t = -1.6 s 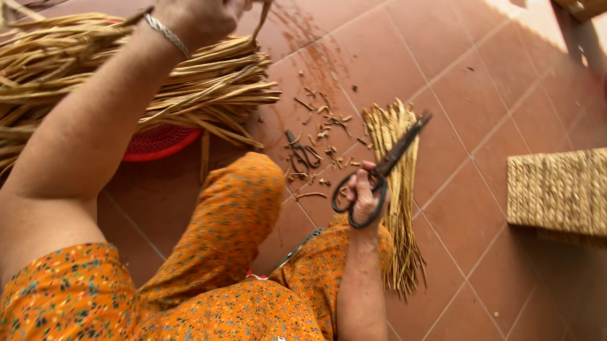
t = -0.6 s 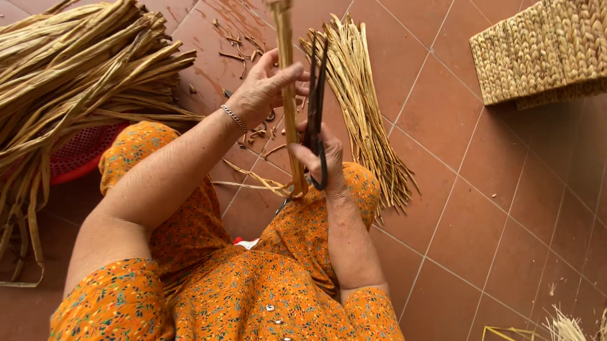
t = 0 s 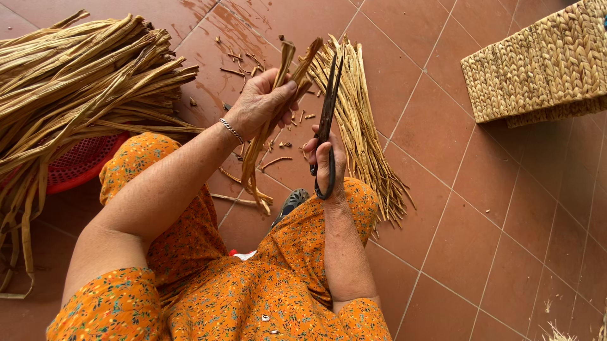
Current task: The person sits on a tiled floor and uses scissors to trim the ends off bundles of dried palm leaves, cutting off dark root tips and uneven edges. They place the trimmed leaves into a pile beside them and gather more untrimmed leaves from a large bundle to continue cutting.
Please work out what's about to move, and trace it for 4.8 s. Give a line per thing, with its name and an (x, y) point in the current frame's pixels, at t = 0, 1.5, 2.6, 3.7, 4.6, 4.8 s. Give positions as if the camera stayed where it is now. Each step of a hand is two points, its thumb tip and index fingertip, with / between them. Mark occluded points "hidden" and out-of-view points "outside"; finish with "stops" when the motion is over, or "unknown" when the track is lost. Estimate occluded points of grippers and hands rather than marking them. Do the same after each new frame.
large black-handled scissors: (325, 131) (306, 136) (302, 133) (347, 128) (344, 123) (317, 128)
thin bunch of dried leaves: (270, 114) (264, 115) (263, 116) (287, 143) (272, 151) (265, 133)
left hand: (291, 84)/(294, 88) (287, 98)/(289, 96) (285, 93)/(285, 94) (304, 146)/(310, 120) (298, 133)/(297, 135) (289, 111)/(289, 111)
right hand: (325, 145)/(313, 128) (309, 148)/(298, 131) (306, 148)/(291, 134) (307, 135)/(327, 126) (310, 133)/(324, 121) (314, 133)/(304, 124)

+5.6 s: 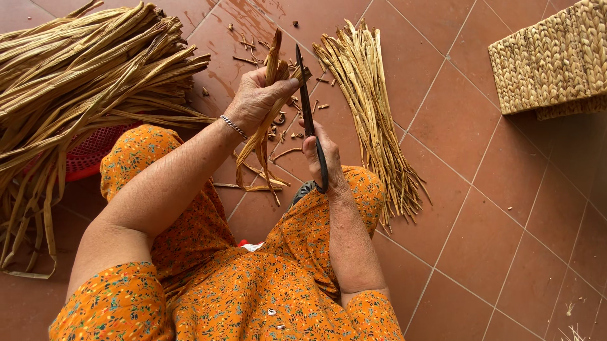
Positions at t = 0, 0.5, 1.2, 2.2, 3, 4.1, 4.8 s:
large black-handled scissors: (308, 121) (315, 122) (316, 105) (341, 113) (306, 174) (281, 194) (306, 129)
thin bunch of dried leaves: (266, 114) (271, 116) (285, 123) (306, 129) (254, 99) (202, 69) (245, 99)
left hand: (294, 82)/(294, 82) (296, 89)/(296, 90) (303, 95)/(312, 100) (296, 94)/(301, 92) (231, 8)/(241, 24) (220, 0)/outside (274, 85)/(274, 79)
right hand: (311, 137)/(304, 120) (310, 135)/(303, 134) (294, 122)/(309, 106) (314, 114)/(330, 105) (297, 208)/(297, 185) (281, 215)/(282, 188) (295, 149)/(310, 128)

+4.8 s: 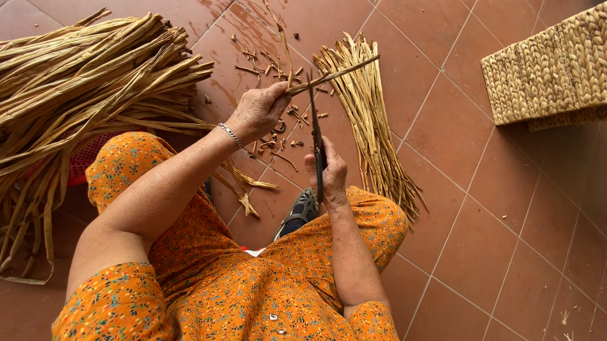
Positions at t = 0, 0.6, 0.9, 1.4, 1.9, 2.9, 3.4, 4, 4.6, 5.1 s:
large black-handled scissors: (317, 137) (343, 141) (339, 138) (333, 145) (305, 157) (361, 156) (425, 198) (457, 289) (465, 294) (468, 284)
thin bunch of dried leaves: (261, 109) (257, 104) (254, 110) (245, 117) (233, 122) (221, 114) (307, 128) (384, 140) (371, 161) hidden
left hand: (289, 97)/(289, 91) (285, 99)/(288, 86) (282, 108)/(285, 96) (282, 115)/(292, 101) (271, 120)/(285, 112) (258, 102)/(261, 106) unknown
right hand: (307, 156)/(319, 137) (334, 154)/(325, 144) (340, 151)/(329, 140) (347, 151)/(315, 148) (332, 166)/(287, 162) (369, 164)/(341, 159) (437, 214)/(403, 189) (464, 315)/(440, 267) (477, 328)/(440, 277) (486, 317)/(445, 270)

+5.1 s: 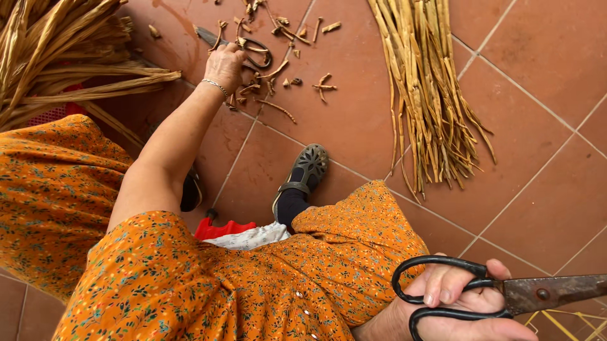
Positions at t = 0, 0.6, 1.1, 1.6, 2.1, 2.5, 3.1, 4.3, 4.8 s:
large black-handled scissors: (517, 296) (538, 279) (532, 223) (473, 92) outside (452, 18) (425, 37) (367, 83) (367, 86)
small dark scissors: (237, 50) (243, 50) (221, 33) (144, 144) (98, 212) (79, 215) (21, 141) hidden hidden
left hand: (244, 63)/(252, 56) (261, 56)/(269, 49) (244, 21)/(242, 22) unknown
right hand: outside/(485, 270) (554, 329)/(503, 252) (577, 275)/(488, 201) (519, 123)/(437, 101) outside/(486, 2) (499, 9)/(428, 30) (471, 27)/(401, 41) (388, 89)/(350, 82) (384, 93)/(350, 84)

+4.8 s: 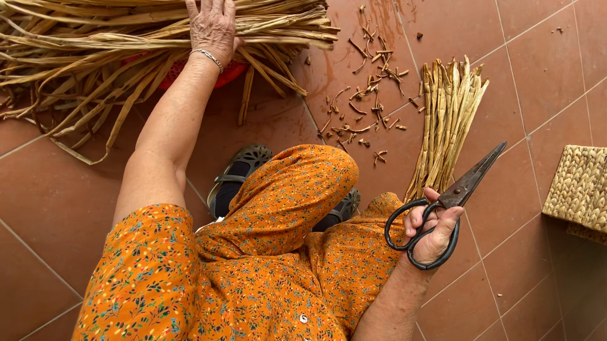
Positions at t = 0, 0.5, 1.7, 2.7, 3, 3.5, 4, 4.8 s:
large black-handled scissors: (446, 202) (443, 201) (421, 145) (445, 156) (444, 152) (437, 144) (422, 145) (417, 152)
thicker bunch of dried leaves: hidden hidden (336, 139) (416, 139) (417, 136) (406, 116) (383, 84) (367, 125)
right hand: (465, 212)/(426, 193) (461, 212)/(424, 192) (386, 139)/(396, 135) (405, 152)/(416, 150) (407, 149)/(415, 146) (411, 147)/(415, 136) (419, 162)/(407, 139) (409, 169)/(397, 152)

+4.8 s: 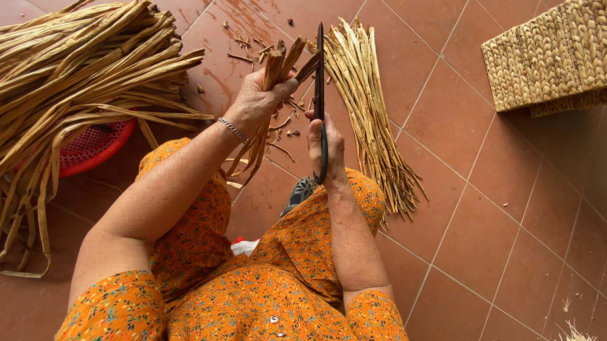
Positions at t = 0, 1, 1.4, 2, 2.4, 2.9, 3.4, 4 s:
large black-handled scissors: (320, 104) (313, 102) (318, 105) (300, 106) (301, 106) (299, 104) (299, 106) (314, 108)
left hand: (294, 83)/(294, 81) (293, 75)/(294, 80) (298, 80)/(299, 84) (293, 87)/(297, 75) (283, 66)/(288, 77) (285, 69)/(284, 65) (285, 69)/(285, 67) (281, 65)/(284, 74)
right hand: (316, 121)/(309, 114) (314, 121)/(306, 107) (314, 121)/(303, 120) (288, 130)/(307, 110) (303, 127)/(292, 112) (303, 126)/(294, 105) (300, 126)/(296, 109) (309, 124)/(300, 122)

